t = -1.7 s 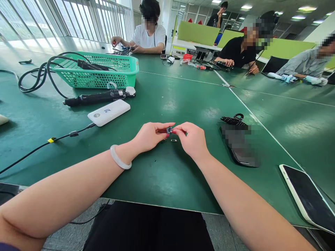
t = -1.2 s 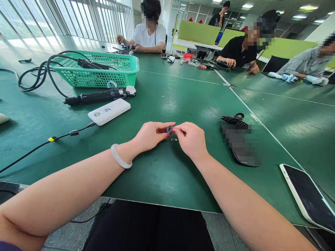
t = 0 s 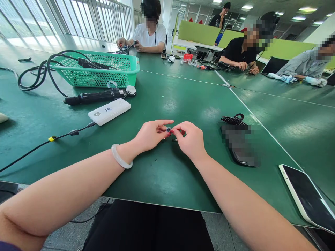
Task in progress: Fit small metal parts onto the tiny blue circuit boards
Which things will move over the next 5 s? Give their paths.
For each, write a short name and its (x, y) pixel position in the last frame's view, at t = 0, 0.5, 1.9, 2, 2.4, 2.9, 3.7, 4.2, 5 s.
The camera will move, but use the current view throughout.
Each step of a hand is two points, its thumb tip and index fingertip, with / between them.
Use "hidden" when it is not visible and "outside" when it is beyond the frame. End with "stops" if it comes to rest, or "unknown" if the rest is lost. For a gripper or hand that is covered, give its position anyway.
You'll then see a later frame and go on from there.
tiny blue circuit board: (169, 130) (169, 129) (168, 132) (169, 133) (170, 132) (169, 132) (171, 132) (164, 124) (167, 129)
left hand: (170, 134)/(173, 123) (171, 131)/(173, 123) (169, 132)/(173, 127) (170, 133)/(174, 127) (170, 131)/(174, 129) (170, 135)/(174, 130) (172, 133)/(174, 129) (163, 124)/(165, 122) (169, 131)/(166, 127)

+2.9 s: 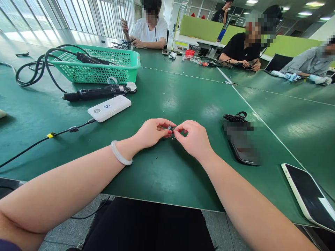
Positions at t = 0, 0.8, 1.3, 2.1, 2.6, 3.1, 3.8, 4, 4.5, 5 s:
tiny blue circuit board: (171, 130) (172, 130) (165, 121) (169, 126) (169, 125) (165, 123) (169, 126) stops
tiny silver metal piece: hidden hidden (166, 135) (166, 135) (166, 135) (168, 133) (172, 125) hidden hidden hidden
left hand: (171, 132)/(175, 128) (173, 130)/(176, 127) (164, 122)/(166, 119) (170, 128)/(168, 124) (170, 126)/(167, 123) (167, 126)/(164, 121) (172, 131)/(167, 125) stops
right hand: (176, 131)/(176, 135) (173, 126)/(174, 129) (174, 128)/(172, 130) (175, 125)/(174, 128) (175, 127)/(173, 125) (170, 132)/(168, 136) (175, 125)/(170, 124) (178, 126)/(172, 123) (179, 133)/(177, 136) (180, 135)/(173, 138)

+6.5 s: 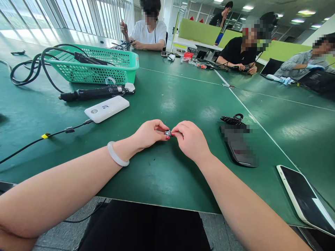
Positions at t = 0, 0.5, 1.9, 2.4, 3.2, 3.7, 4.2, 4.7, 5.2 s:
tiny blue circuit board: (167, 133) (168, 133) (139, 125) hidden hidden hidden hidden hidden hidden
tiny blue circuit board: hidden hidden hidden hidden (102, 134) (96, 129) (133, 131) hidden hidden
left hand: (169, 139)/(167, 131) (168, 138)/(167, 131) (142, 129)/(146, 126) (105, 134)/(111, 129) (110, 136)/(107, 134) (105, 130)/(102, 128) (141, 131)/(139, 131) (159, 112)/(159, 114) (155, 110)/(156, 109)
right hand: (175, 131)/(172, 136) (176, 131)/(172, 134) (179, 127)/(183, 129) (183, 125)/(185, 124) (185, 125)/(184, 123) (186, 125)/(184, 123) (185, 126)/(182, 124) (173, 137)/(170, 134) (150, 156)/(152, 133)

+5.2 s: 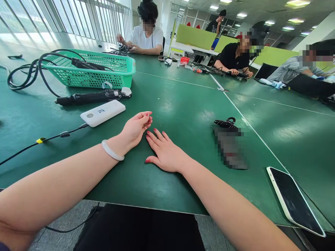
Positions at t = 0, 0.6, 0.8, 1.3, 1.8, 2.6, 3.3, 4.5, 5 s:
tiny blue circuit board: hidden (157, 131) (158, 130) (163, 134) (162, 133) (164, 133) (165, 131) stops
left hand: (150, 115)/(151, 114) (160, 127)/(162, 128) (159, 134)/(165, 128) (166, 137)/(169, 131) (167, 136)/(168, 129) (167, 140)/(167, 130) (167, 135)/(168, 129) (168, 138)/(170, 128) (168, 138)/(172, 128)
right hand: (144, 160)/(147, 137) (171, 141)/(167, 141) (171, 138)/(169, 141) (170, 134)/(168, 138) (168, 134)/(166, 137) (169, 133)/(168, 134) (167, 133)/(167, 135) (169, 132)/(170, 134) (170, 132)/(171, 133)

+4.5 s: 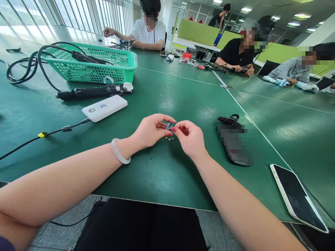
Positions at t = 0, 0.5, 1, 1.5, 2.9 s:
left hand: (172, 134)/(174, 123) (172, 133)/(176, 124) (171, 132)/(176, 124) (171, 130)/(175, 118) (166, 127)/(165, 122)
right hand: (173, 128)/(174, 130) (174, 127)/(175, 129) (174, 127)/(174, 129) (173, 127)/(174, 129) (170, 135)/(169, 138)

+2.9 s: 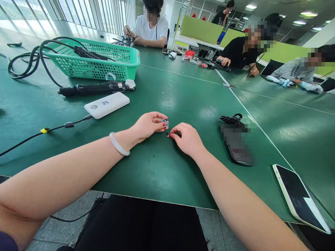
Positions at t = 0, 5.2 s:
tiny blue circuit board: (165, 123) (170, 129)
left hand: (169, 125)/(168, 120) (172, 134)/(169, 127)

